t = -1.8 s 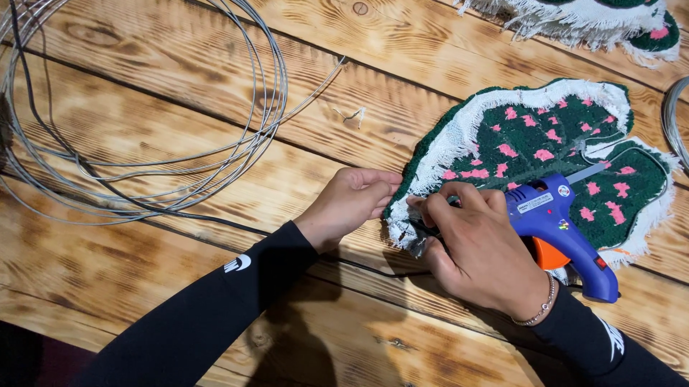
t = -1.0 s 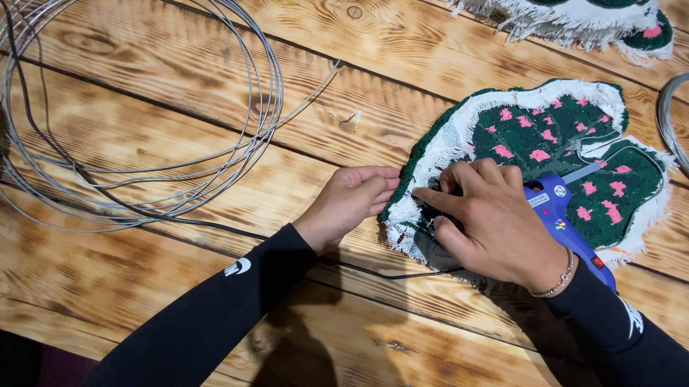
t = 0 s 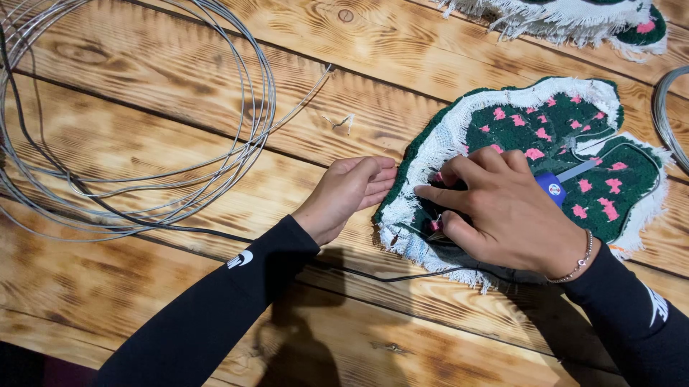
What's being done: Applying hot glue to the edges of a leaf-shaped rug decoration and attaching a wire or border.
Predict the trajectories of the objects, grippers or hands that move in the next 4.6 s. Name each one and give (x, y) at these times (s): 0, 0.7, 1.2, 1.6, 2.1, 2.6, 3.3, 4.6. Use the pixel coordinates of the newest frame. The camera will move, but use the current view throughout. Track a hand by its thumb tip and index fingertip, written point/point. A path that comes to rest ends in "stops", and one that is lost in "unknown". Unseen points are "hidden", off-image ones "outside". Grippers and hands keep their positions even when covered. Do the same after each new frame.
green leaf-shaped rug with pink spots and white fringe: (520, 154) (525, 159) (533, 160) (539, 161) (534, 158) (541, 157) stops
left hand: (377, 161)/(396, 164) (378, 156)/(397, 158) (375, 149)/(393, 153) (380, 143)/(402, 151) (380, 143)/(400, 150) (330, 176)/(344, 172) (417, 159)/(419, 151) (367, 188)/(363, 186)
right hand: (449, 220)/(417, 188) (448, 212)/(415, 181) (455, 204)/(422, 175) (447, 208)/(418, 178) (456, 197)/(422, 169) (460, 180)/(452, 171) (433, 147)/(419, 143) (528, 204)/(549, 195)

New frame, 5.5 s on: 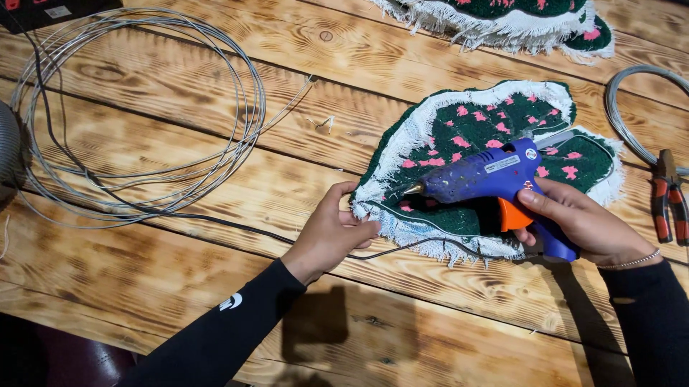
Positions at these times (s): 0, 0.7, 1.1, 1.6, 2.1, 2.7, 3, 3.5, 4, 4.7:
blue hot glue gun: (501, 180) (482, 179) (480, 179) (471, 184) (477, 183) (485, 189) (491, 195) (495, 198) (490, 197) (485, 195)
left hand: (378, 224)/(361, 189) (350, 213)/(358, 188) (355, 221)/(359, 208) (351, 220)/(354, 210) (365, 228)/(364, 201) (373, 216)/(365, 203) (369, 199)/(365, 197) (371, 201)/(364, 196) (368, 202)/(364, 197) (379, 209)/(371, 203)
right hand: (523, 194)/(506, 201) (508, 198)/(485, 193) (506, 205)/(479, 194) (503, 211)/(479, 207) (511, 209)/(485, 206) (516, 213)/(492, 213) (521, 217)/(494, 216) (521, 221)/(495, 219) stops

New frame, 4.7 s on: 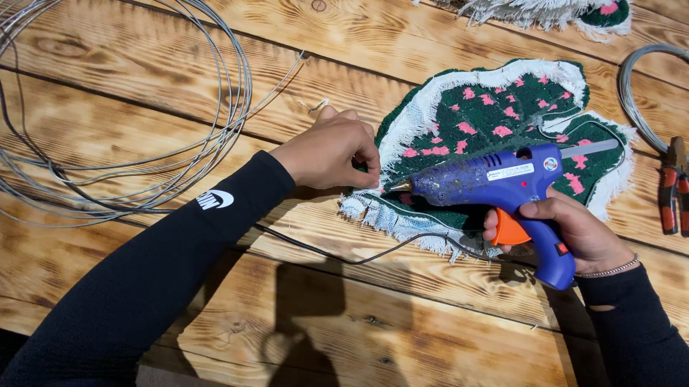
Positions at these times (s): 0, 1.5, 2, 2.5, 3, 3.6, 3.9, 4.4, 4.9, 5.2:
blue hot glue gun: (510, 183) (483, 181) (484, 183) (482, 185) (478, 187) (487, 184) (493, 182) (509, 188) stops
left hand: (376, 192)/(366, 186) (378, 184)/(375, 143) (376, 185)/(375, 143) (376, 185)/(376, 144) (377, 185)/(375, 144) (345, 181)/(341, 165) (338, 217)/(343, 197) (352, 215)/(358, 203) (376, 192)/(371, 184) (368, 172)/(370, 151)
right hand: (522, 208)/(493, 204) (497, 194)/(483, 215) (501, 195)/(487, 215) (502, 199)/(488, 219) (503, 203)/(489, 218) (511, 202)/(487, 214) (511, 196)/(488, 213) (538, 197)/(553, 196) (373, 198)/(392, 168) (380, 192)/(388, 171)

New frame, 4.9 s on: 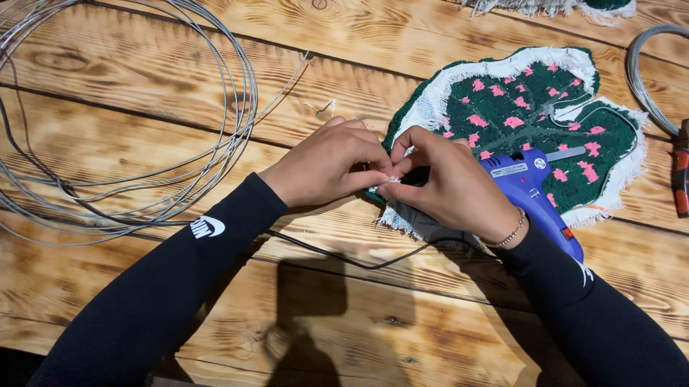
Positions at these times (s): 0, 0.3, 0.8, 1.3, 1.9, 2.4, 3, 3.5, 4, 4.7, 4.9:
left hand: (383, 185)/(378, 177) (374, 165)/(374, 144) (381, 184)/(375, 153) (380, 184)/(367, 153) (370, 197)/(374, 185) (378, 205)/(380, 189) (376, 207)/(380, 180) (361, 176)/(362, 150) (358, 173)/(363, 150) (358, 167)/(364, 150) (357, 166)/(362, 150)
right hand: (381, 191)/(398, 160) (387, 185)/(394, 163) (386, 173)/(385, 150) (389, 176)/(387, 160) (386, 175)/(387, 167) (388, 175)/(389, 164) (404, 166)/(407, 159) (385, 198)/(385, 190) (396, 194)/(394, 182) (389, 212)/(383, 185) (395, 206)/(391, 178)

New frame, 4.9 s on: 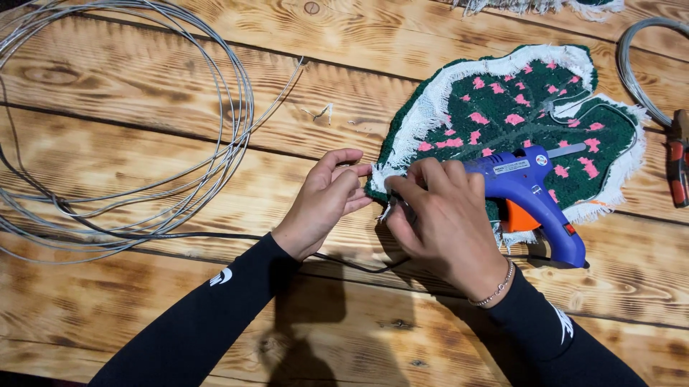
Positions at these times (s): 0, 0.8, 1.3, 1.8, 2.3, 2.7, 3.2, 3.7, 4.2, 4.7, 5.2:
blue hot glue gun: (515, 180) (515, 180) (515, 180) (520, 193) (538, 188) (535, 200) (525, 201) (526, 201) (533, 203) (538, 208) (534, 203)
green leaf-shaped rug with pink spots and white fringe: (508, 133) (511, 134) (523, 136) (525, 148) stops
left hand: (355, 172)/(360, 155) (358, 174)/(364, 158) (378, 171)/(381, 175) (401, 236)/(380, 217) (391, 228)/(373, 224) stops
right hand: (395, 213)/(390, 185) (388, 217)/(381, 189) (459, 184)/(449, 166) (530, 230)/(548, 204) (557, 220)/(536, 205) (539, 240)/(514, 217) (529, 231)/(508, 223) (533, 230)/(518, 214) (540, 233)/(525, 218) (546, 238)/(533, 225) (538, 229)/(524, 217)

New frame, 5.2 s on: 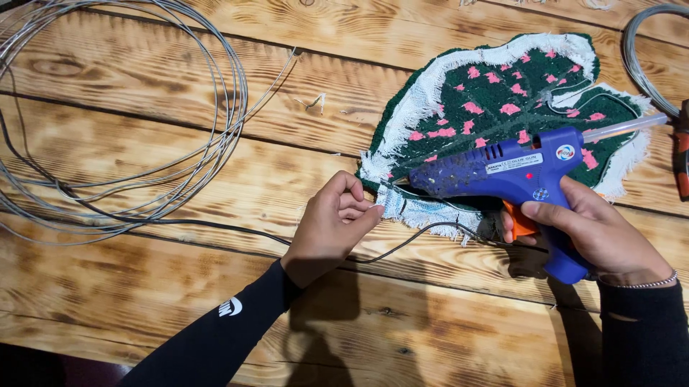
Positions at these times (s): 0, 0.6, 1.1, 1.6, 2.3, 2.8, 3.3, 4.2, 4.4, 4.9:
blue hot glue gun: (514, 175) (512, 173) (517, 174) (535, 171) stops
green leaf-shaped rug with pink spots and white fringe: (503, 125) (502, 123) (500, 122) (501, 121) (509, 130) (522, 131) stops
left hand: (380, 208)/(358, 201) (380, 210)/(358, 202) (378, 208)/(358, 202) (374, 210)/(369, 198) (374, 214)/(382, 207) (398, 187)/(393, 181) (379, 212)/(388, 197) (387, 213)/(395, 165) (376, 217)/(389, 165) (379, 222)/(400, 178)
right hand: (526, 207)/(513, 198) (525, 206)/(514, 199) (530, 210)/(519, 202) (554, 202)/(529, 194) (555, 184)/(572, 166) (402, 197)/(409, 164) (399, 194)/(402, 163) (417, 199)/(414, 170) (418, 209)/(410, 179) (435, 188)/(424, 168)

